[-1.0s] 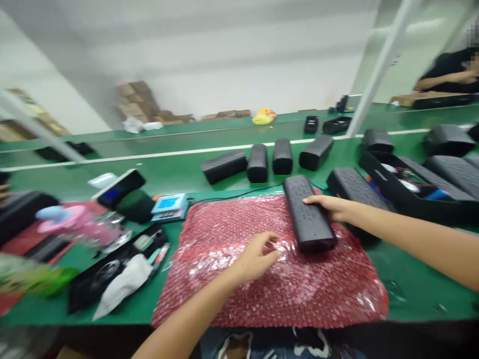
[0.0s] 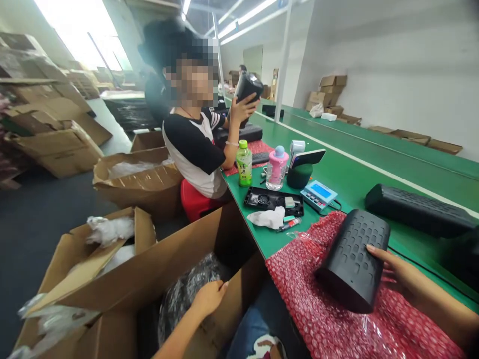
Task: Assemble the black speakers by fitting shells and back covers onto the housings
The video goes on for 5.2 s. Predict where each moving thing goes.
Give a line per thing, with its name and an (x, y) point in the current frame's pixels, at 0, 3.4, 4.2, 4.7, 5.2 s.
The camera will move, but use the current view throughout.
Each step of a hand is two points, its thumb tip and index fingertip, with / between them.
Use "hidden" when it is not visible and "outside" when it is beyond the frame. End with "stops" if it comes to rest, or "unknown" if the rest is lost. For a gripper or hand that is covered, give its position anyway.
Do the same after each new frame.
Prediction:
black speaker with textured shell: (355, 259) hidden (462, 325) (451, 314) (449, 313)
black speaker with textured shell: hidden (354, 251) (362, 278) (356, 275) (358, 281)
left hand: (226, 287)/(222, 296) (385, 255)/(355, 215) (375, 275)/(339, 228) (367, 273)/(340, 233) (375, 277)/(336, 233)

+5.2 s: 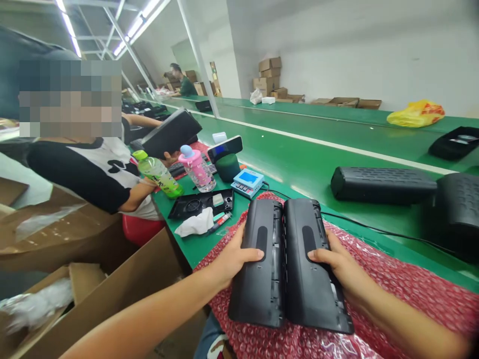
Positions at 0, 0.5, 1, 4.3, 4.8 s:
black speaker with textured shell: (260, 261) (261, 265) (262, 263) (266, 255) (268, 250)
left hand: (263, 254)/(251, 218) (263, 256)/(252, 222) (264, 255)/(252, 222) (297, 291)/(308, 256) (290, 287)/(306, 255)

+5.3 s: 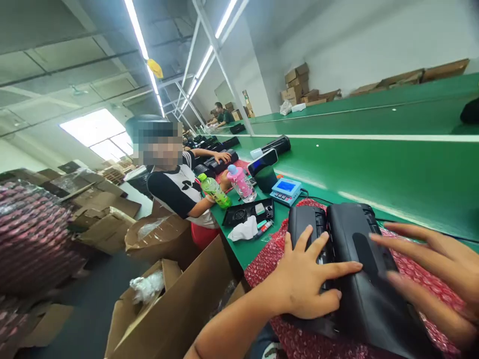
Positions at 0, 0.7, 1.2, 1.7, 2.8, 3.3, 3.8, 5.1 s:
black speaker with textured shell: (372, 276) (381, 278) (420, 279) (438, 284) hidden hidden outside outside
black speaker with textured shell: (310, 259) (318, 257) (305, 251) (319, 254) (367, 262) (390, 263) (390, 261) (369, 253)
left hand: (343, 298)/(363, 265) (341, 309)/(327, 247) (308, 280)/(305, 240) (359, 296)/(342, 248) outside/(399, 315) outside outside unknown

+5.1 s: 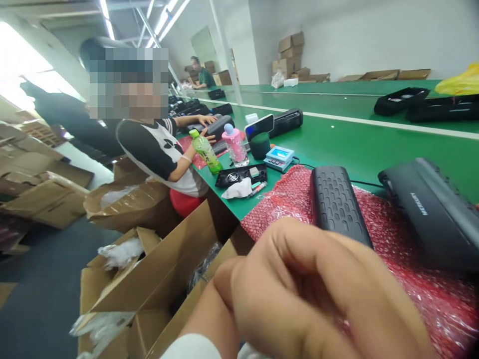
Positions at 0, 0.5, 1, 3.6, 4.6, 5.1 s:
black speaker with textured shell: (434, 214) (417, 211) (387, 204) stops
black speaker with textured shell: (338, 207) (340, 213) (321, 211) (314, 229) (319, 231) (322, 232)

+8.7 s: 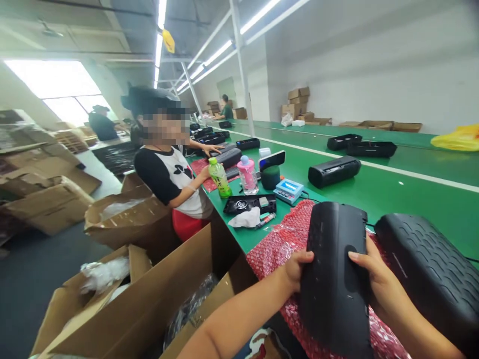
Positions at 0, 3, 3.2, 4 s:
black speaker with textured shell: (336, 274) (403, 269) (389, 259) (357, 224)
left hand: (312, 258)/(334, 262) (382, 244)/(392, 259) (372, 237)/(382, 248) (352, 221)/(345, 198)
right hand: (347, 249)/(352, 227) (426, 247)/(420, 251) (404, 248)/(395, 243) (364, 221)/(374, 208)

